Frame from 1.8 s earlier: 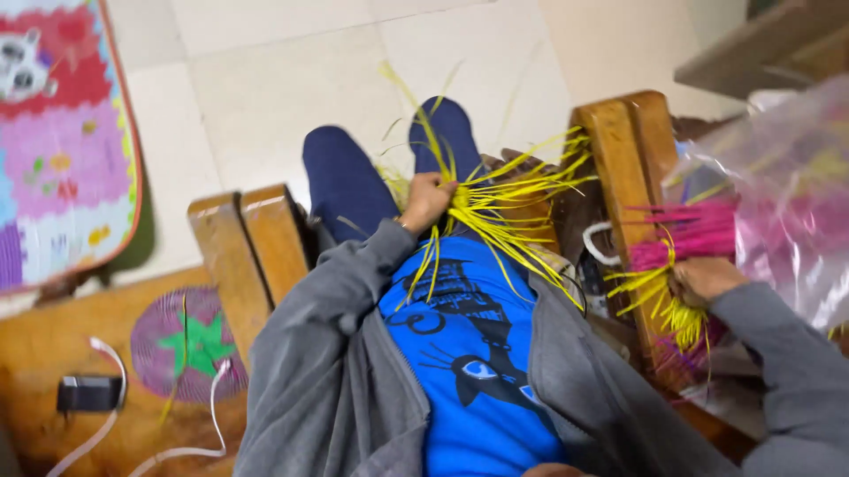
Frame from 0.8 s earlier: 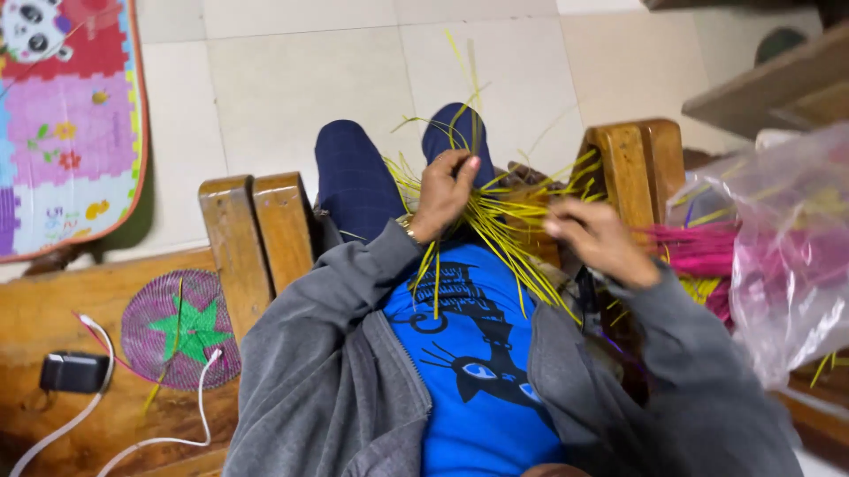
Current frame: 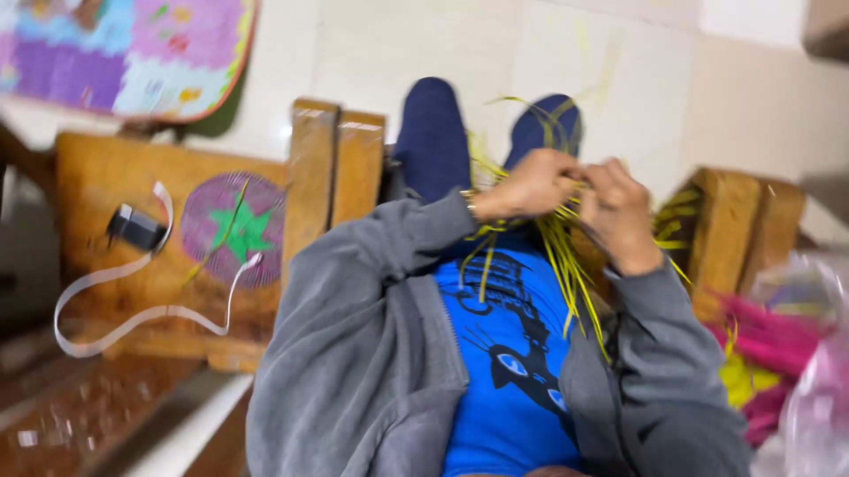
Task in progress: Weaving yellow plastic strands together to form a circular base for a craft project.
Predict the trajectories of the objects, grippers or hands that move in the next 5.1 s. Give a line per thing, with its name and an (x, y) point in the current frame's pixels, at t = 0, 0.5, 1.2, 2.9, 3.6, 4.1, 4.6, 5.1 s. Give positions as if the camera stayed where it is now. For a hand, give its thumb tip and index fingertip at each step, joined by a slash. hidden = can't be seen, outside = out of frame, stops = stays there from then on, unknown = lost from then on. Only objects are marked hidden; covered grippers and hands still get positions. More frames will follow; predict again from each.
yellow woven strand base: (547, 215) (547, 215) (547, 215) (547, 215) (547, 215) (547, 215) (547, 215) (535, 200)
single yellow plastic strand: (590, 188) (633, 193) (637, 192) hidden (671, 154) (602, 170) (634, 209) (606, 205)
left hand: (574, 181)/(577, 184) (597, 197)/(596, 212) (612, 201)/(615, 215) (491, 76)/(492, 99) (612, 194)/(623, 187) (580, 122)/(578, 140) (562, 163)/(572, 166) (534, 182)/(535, 188)
right hand: (590, 190)/(577, 180) (675, 182)/(664, 181) (643, 202)/(665, 184) unknown

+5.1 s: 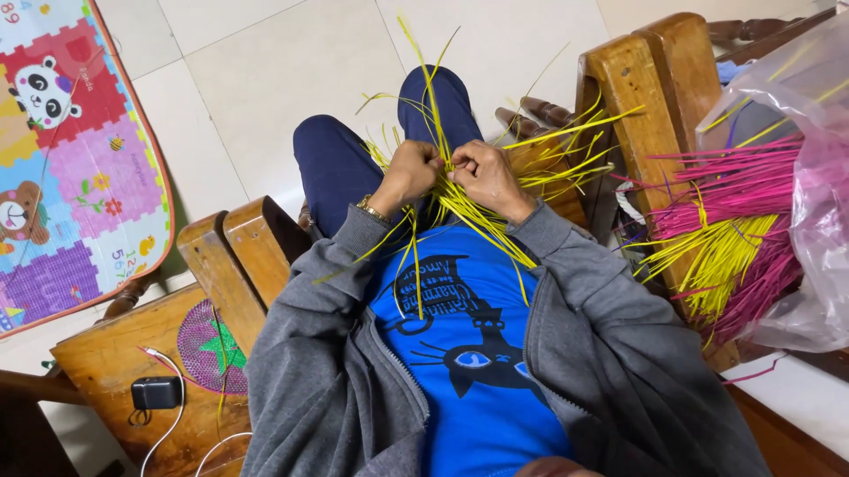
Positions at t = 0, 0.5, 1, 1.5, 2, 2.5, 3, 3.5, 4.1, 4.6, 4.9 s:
yellow woven strand base: (446, 179) (444, 189) (446, 192) (454, 196) (456, 199) (456, 196) (452, 176) (451, 176) (445, 172) stops
left hand: (438, 161)/(443, 165) (438, 180)/(445, 182) (439, 180)/(448, 182) (453, 186)/(448, 187) (452, 186)/(456, 183) (454, 187)/(452, 195) (445, 167)/(442, 182) (450, 175)/(443, 185) (447, 176)/(443, 174) (455, 174)/(451, 161) (452, 172)/(444, 155)
right hand: (454, 172)/(453, 162) (450, 173)/(439, 160) (451, 184)/(444, 185) (451, 163)/(446, 164) (461, 191)/(471, 189) (461, 208)/(470, 216) (451, 202)/(461, 195) (449, 203)/(459, 201) (448, 198)/(458, 195) (450, 176)/(449, 166) (452, 177)/(449, 157)

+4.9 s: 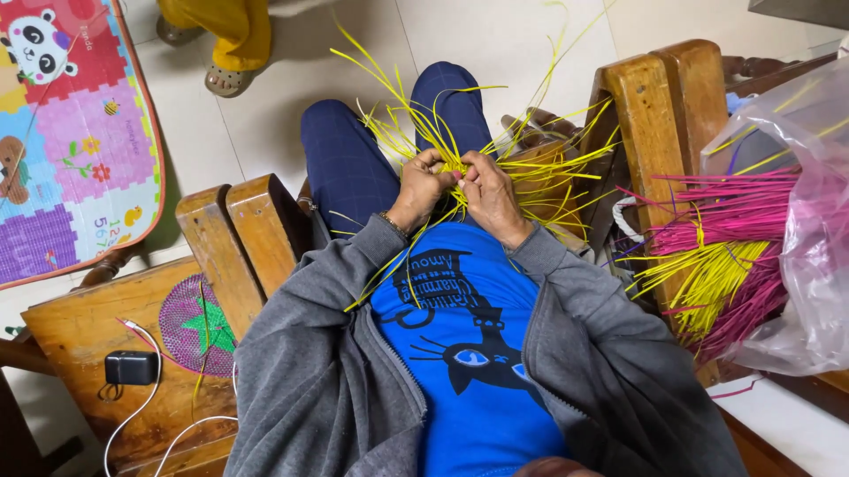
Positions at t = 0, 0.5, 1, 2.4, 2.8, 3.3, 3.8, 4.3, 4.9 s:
yellow woven strand base: (455, 170) (463, 174) (458, 174) (452, 183) (450, 188) (446, 183) (442, 190) (456, 185) (454, 183)
left hand: (463, 174)/(456, 157) (449, 172)/(449, 164) (448, 170)/(448, 164) (447, 162)/(438, 161) (441, 170)/(442, 164) (436, 174)/(436, 173) (329, 128)/(337, 128) (452, 171)/(446, 170) (444, 168)/(438, 171)
right hand: (464, 179)/(463, 159) (463, 186)/(477, 183) (461, 184)/(460, 168) (454, 192)/(442, 165) (456, 193)/(449, 168) (455, 196)/(440, 172) (458, 197)/(444, 172) (459, 197)/(450, 175) (459, 197)/(460, 181)

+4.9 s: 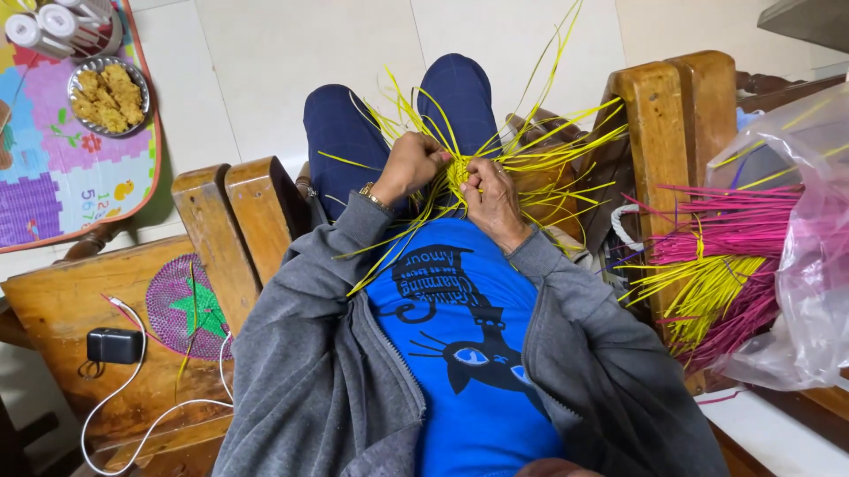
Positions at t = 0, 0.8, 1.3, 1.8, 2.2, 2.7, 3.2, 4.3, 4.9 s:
left hand: (449, 155)/(443, 159) (447, 161)/(452, 164) (444, 159)/(442, 164) (448, 167)/(454, 167) (445, 164)/(445, 171) (449, 168)/(453, 171) (455, 170)/(459, 172) stops
right hand: (464, 185)/(467, 169) (465, 171)/(460, 159) (460, 176)/(466, 162) (455, 169)/(452, 162) (454, 194)/(454, 196) (470, 189)/(472, 189) (479, 190)/(474, 190) (477, 177)/(479, 175) (464, 178)/(457, 168)

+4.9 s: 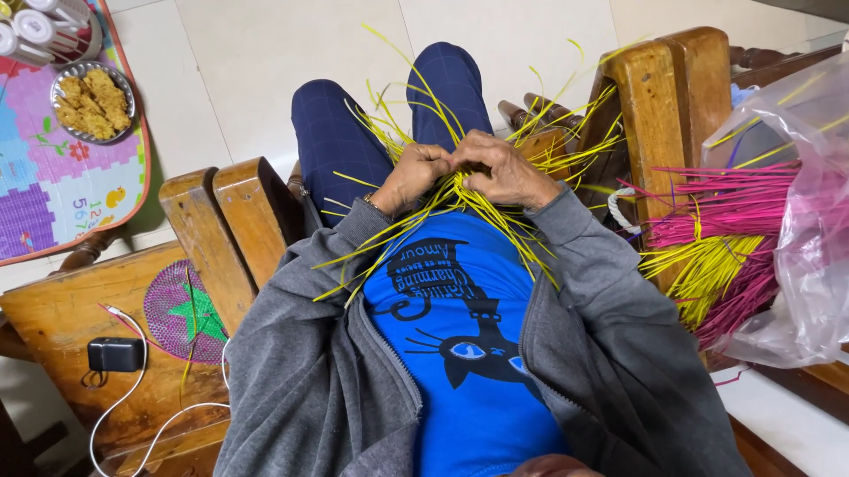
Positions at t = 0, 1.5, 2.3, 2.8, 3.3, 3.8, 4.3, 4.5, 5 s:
left hand: (450, 169)/(457, 163) (468, 184)/(464, 181) (452, 162)/(456, 167) (452, 166)/(456, 166) (449, 170)/(455, 173) (454, 171)/(460, 174) (465, 174)/(468, 170) (465, 173)/(465, 170) (457, 170)/(462, 171)
right hand: (458, 175)/(451, 166) (474, 149)/(481, 144) (479, 171)/(477, 166) (467, 187)/(461, 184) (446, 208)/(443, 208) (463, 199)/(466, 198) (487, 170)/(484, 176) (486, 163)/(479, 165) (460, 180)/(465, 161)

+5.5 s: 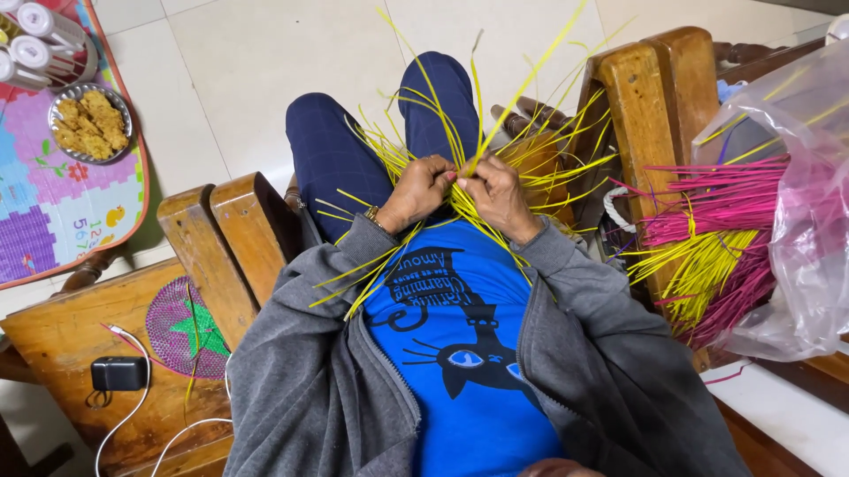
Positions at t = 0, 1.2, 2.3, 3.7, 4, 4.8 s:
right hand: (457, 178)/(457, 177) (455, 170)/(462, 178) (467, 194)/(463, 196) (468, 205)/(471, 205) (472, 197)/(472, 194) (481, 163)/(478, 163)

